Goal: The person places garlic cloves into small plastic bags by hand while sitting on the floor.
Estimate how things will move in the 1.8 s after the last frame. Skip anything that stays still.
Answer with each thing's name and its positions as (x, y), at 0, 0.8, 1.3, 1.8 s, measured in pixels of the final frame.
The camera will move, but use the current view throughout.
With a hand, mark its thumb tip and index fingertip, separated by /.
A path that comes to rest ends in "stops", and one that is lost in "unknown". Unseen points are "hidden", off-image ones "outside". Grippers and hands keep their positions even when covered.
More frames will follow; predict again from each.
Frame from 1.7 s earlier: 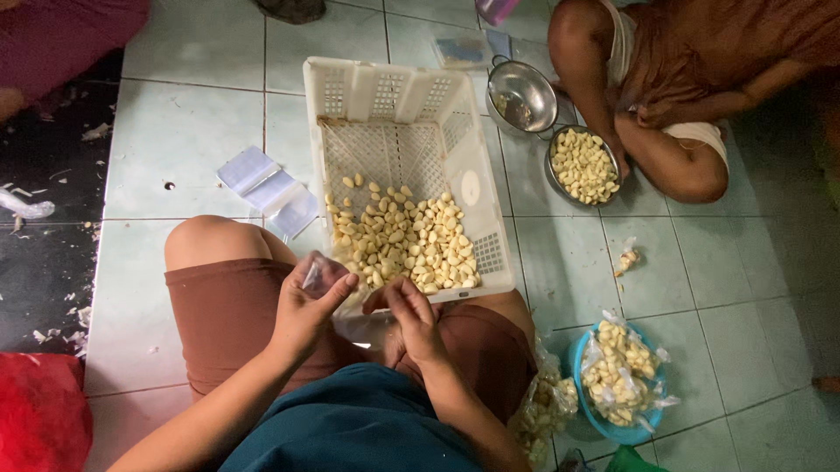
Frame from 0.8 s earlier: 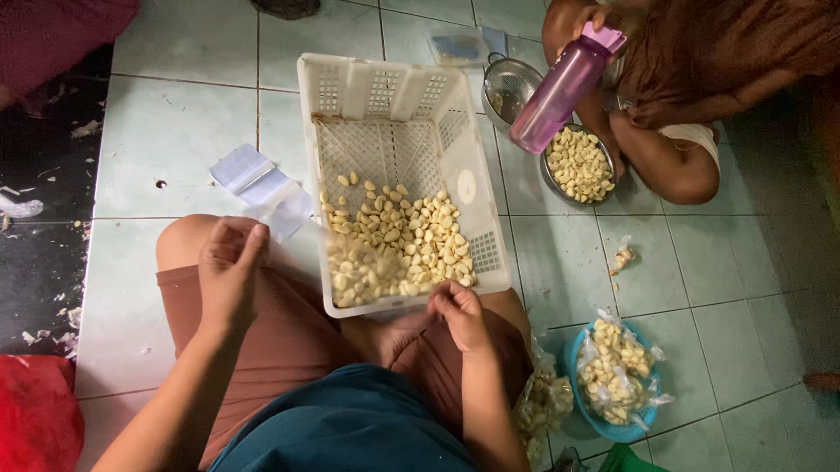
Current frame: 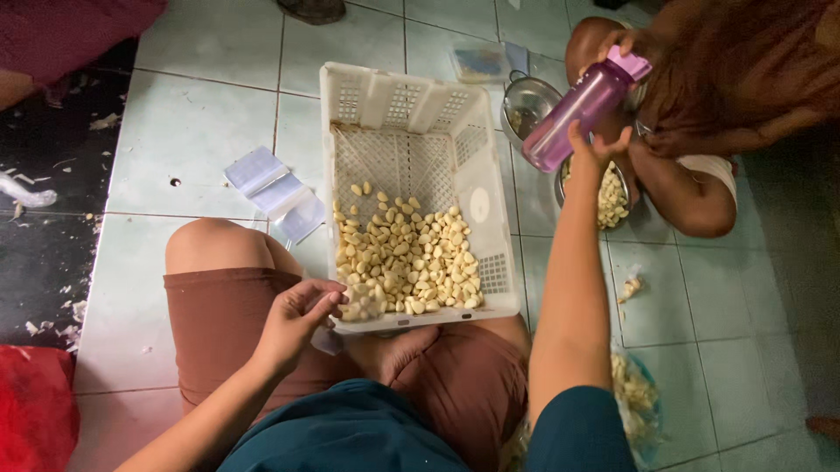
small clear plastic bag: (357, 300) (356, 299) (362, 297) (309, 310)
purple water bottle with pink lid: (583, 110) (634, 270) (652, 382) outside
left hand: (343, 301)/(345, 297) (337, 284)/(343, 286) (349, 295)/(342, 301) (372, 404)/(390, 333)
right hand: (568, 105)/(640, 114) (585, 271)/(653, 255) unknown

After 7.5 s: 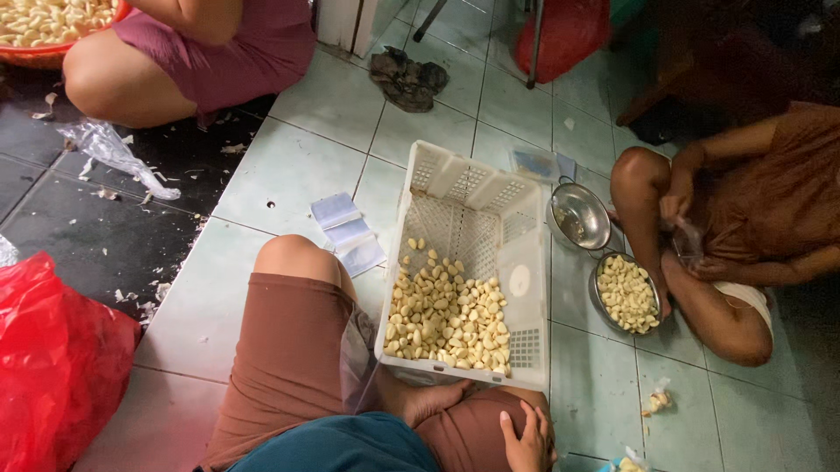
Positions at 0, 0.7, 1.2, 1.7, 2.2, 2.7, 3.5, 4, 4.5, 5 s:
small clear plastic bag: (357, 357) (357, 357) (357, 357) (359, 377) (428, 371) (439, 348) (415, 326) (408, 356) (418, 354) (415, 348)
right hand: (508, 414)/(523, 410) (507, 414)/(524, 409) (466, 418)/(483, 406) (370, 396)/(369, 393) (452, 372)/(465, 363) (472, 359)/(485, 339) (427, 362)/(442, 367) (426, 368)/(434, 371) (426, 364)/(433, 354) (431, 361)/(441, 357)

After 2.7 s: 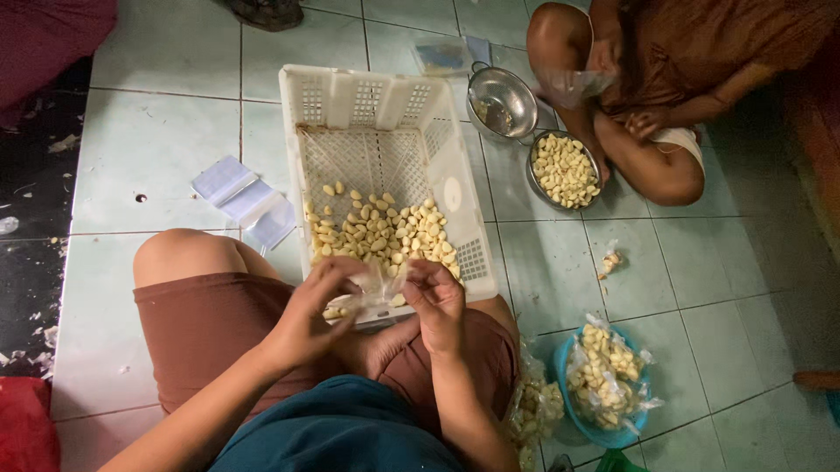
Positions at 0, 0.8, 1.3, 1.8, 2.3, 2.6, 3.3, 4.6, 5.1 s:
small clear plastic bag: (375, 288) (347, 274) (352, 304) (364, 298) (360, 293) (366, 297) (365, 290) (316, 231) (318, 236)
left hand: (364, 320)/(360, 284) (374, 300)/(364, 305) (370, 324)/(350, 326) (354, 314)/(356, 311) (348, 300)/(353, 303) (371, 320)/(366, 312) (378, 327)/(370, 307) (310, 263)/(322, 256) (324, 266)/(324, 258)
right hand: (400, 293)/(410, 269) (355, 312)/(374, 311) (365, 314)/(373, 315) (364, 310)/(367, 299) (367, 306)/(376, 299) (372, 300)/(373, 289) (383, 301)/(383, 308) (324, 305)/(328, 241) (329, 311)/(339, 266)

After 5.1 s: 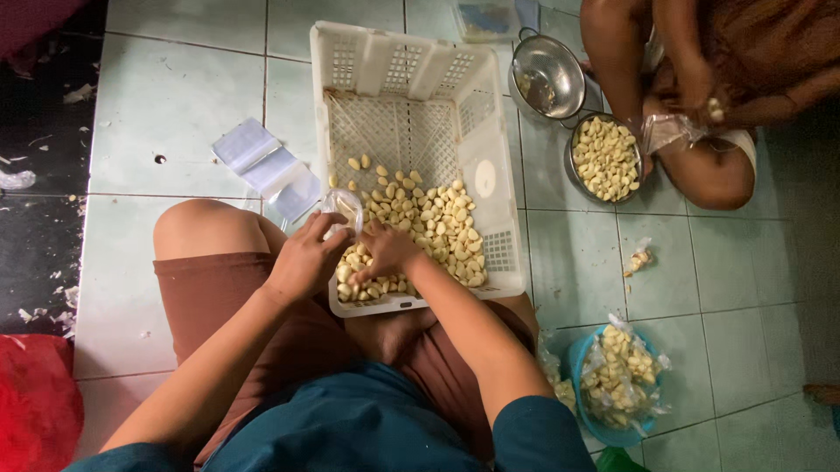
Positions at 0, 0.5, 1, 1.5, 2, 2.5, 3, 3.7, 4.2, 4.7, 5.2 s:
small clear plastic bag: (341, 212) (350, 210) (376, 241) (388, 255) (393, 260) (405, 267) (409, 266) (412, 267) (407, 271) (392, 266) (380, 264)
handful of peeled garlic cloves: hidden (370, 259) (418, 242) (420, 257) (414, 260) (421, 259) (433, 254) (435, 263) (432, 272) hidden hidden
left hand: (347, 250)/(349, 242) (359, 246)/(361, 240) (375, 277)/(379, 271) (399, 293)/(398, 287) (401, 295)/(400, 290) (404, 297)/(410, 298) (400, 293)/(404, 289) (392, 287)/(399, 286) (388, 292)/(396, 294) (378, 292)/(388, 293) (371, 294)/(375, 290)
right hand: (349, 293)/(360, 245) (348, 296)/(362, 251) (406, 261)/(403, 243) (404, 277)/(405, 260) (422, 258)/(418, 250) (423, 263)/(428, 252) (423, 263)/(427, 254) (421, 272)/(425, 254) (396, 285)/(406, 258) (427, 266)/(412, 246) (391, 298)/(412, 263)

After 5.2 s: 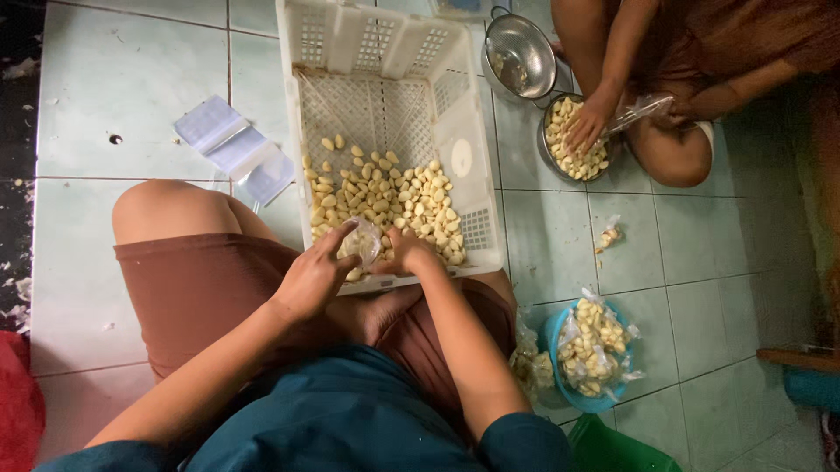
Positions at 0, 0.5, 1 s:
handful of peeled garlic cloves: hidden (394, 250) (406, 230)
right hand: (371, 278)/(391, 244) (377, 272)/(389, 248) (395, 245)/(395, 224)

